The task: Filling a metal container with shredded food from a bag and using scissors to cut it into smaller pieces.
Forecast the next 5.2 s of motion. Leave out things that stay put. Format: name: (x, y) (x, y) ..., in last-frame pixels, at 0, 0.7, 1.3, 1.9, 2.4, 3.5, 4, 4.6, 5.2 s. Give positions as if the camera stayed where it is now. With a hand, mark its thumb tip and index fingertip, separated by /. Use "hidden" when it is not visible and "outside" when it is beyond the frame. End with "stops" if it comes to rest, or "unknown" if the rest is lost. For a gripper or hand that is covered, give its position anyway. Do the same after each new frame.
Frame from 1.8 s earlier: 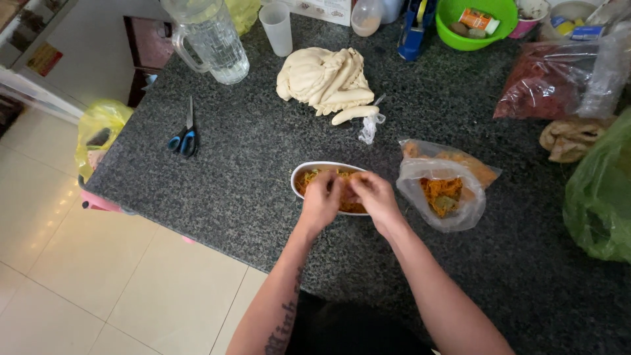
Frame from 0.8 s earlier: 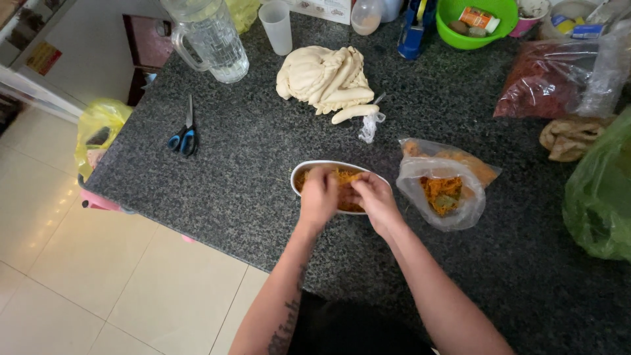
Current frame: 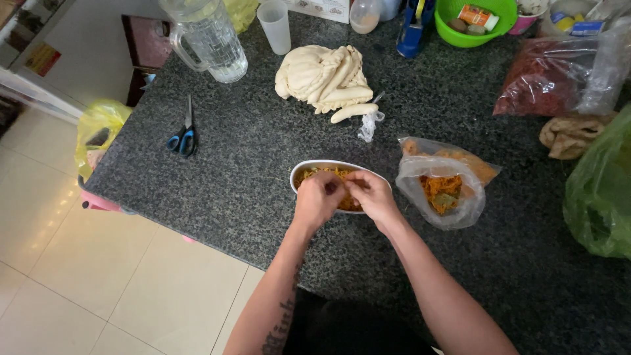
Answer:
left hand: (341, 190)/(341, 188) (327, 181)/(327, 179) (327, 181)/(326, 178) (337, 186)/(336, 185) (341, 186)/(340, 183) (328, 181)/(327, 182) (351, 192)/(350, 182) (335, 184)/(337, 178) (339, 188)/(340, 180)

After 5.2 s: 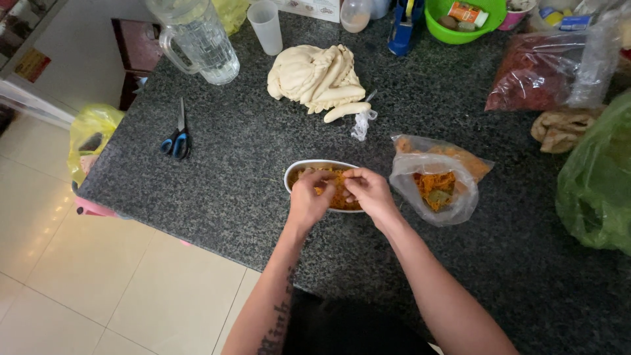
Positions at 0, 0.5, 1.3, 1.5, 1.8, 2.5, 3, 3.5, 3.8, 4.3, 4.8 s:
left hand: (333, 186)/(334, 178) (318, 174)/(318, 178) (331, 181)/(326, 175) (329, 182)/(329, 178) (342, 190)/(341, 183) (341, 182)/(334, 180) (336, 182)/(338, 181) (327, 174)/(333, 187) (337, 179)/(333, 182) (336, 182)/(335, 184) (315, 173)/(323, 181)
right hand: (346, 183)/(345, 176) (346, 180)/(345, 178) (341, 179)/(341, 176) (351, 166)/(340, 170) (350, 166)/(339, 169) (341, 188)/(341, 180) (343, 182)/(342, 181) (339, 183)/(340, 175) (342, 182)/(341, 173) (339, 183)/(340, 177) (351, 175)/(352, 173)

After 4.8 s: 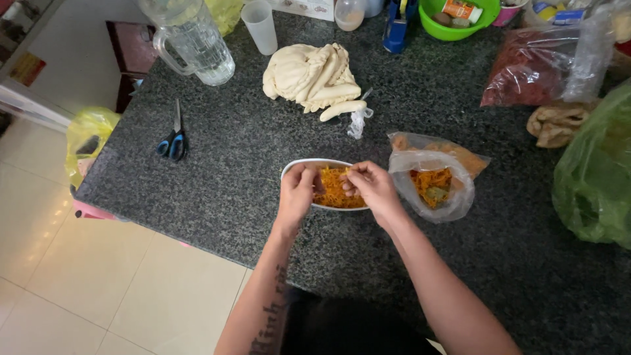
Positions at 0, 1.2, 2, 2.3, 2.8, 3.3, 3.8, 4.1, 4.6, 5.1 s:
open translucent bag of shredded food: (432, 185) (432, 185) (432, 185) (432, 185) (432, 185) (432, 185) (432, 185) (432, 185) (445, 183) (457, 182)
left hand: (313, 172)/(321, 180) (322, 178)/(323, 179) (337, 181)/(335, 183) (338, 185)/(337, 184) (317, 174)/(323, 181) (306, 180)/(306, 175) (314, 186)/(311, 172) (337, 184)/(337, 171) (336, 184)/(337, 178) (419, 219)/(431, 213)
right hand: (349, 174)/(350, 172) (354, 170)/(353, 169) (341, 184)/(342, 177) (344, 181)/(346, 180) (357, 169)/(348, 174) (352, 185)/(356, 179) (394, 184)/(390, 187) (432, 184)/(440, 177) (442, 182)/(454, 176) (434, 179)/(439, 176)

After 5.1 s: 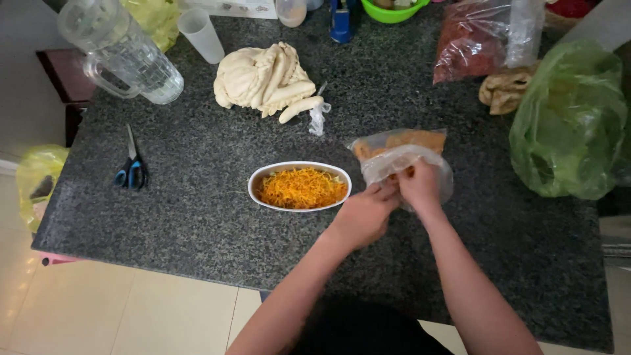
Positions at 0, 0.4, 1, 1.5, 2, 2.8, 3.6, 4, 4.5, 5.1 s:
black and blue scissors: (132, 163) (132, 163) (132, 163) (132, 163) (203, 149) (189, 192) (278, 227) (284, 223) (284, 222) (289, 222)
open translucent bag of shredded food: (406, 174) (399, 170) (393, 168) (392, 182) stops
small red food piece: hidden hidden hidden (389, 175) (373, 219) (340, 217) (291, 209) (292, 210) (297, 206) (298, 205)
left hand: (385, 213)/(396, 205) (353, 187)/(371, 166) (358, 183)/(371, 163) (343, 179)/(342, 178) (209, 171)/(208, 166) (183, 209)/(175, 203) (279, 250)/(273, 229) (287, 247)/(286, 236) (285, 243)/(285, 237) (292, 243)/(291, 238)
right hand: (399, 168)/(404, 164) (385, 175)/(392, 161) (404, 163)/(403, 158) (386, 171)/(389, 166) (385, 206)/(377, 203) (345, 198)/(339, 201) (289, 198)/(291, 199) (289, 202)/(290, 207) (296, 197)/(301, 197) (297, 199)/(298, 200)

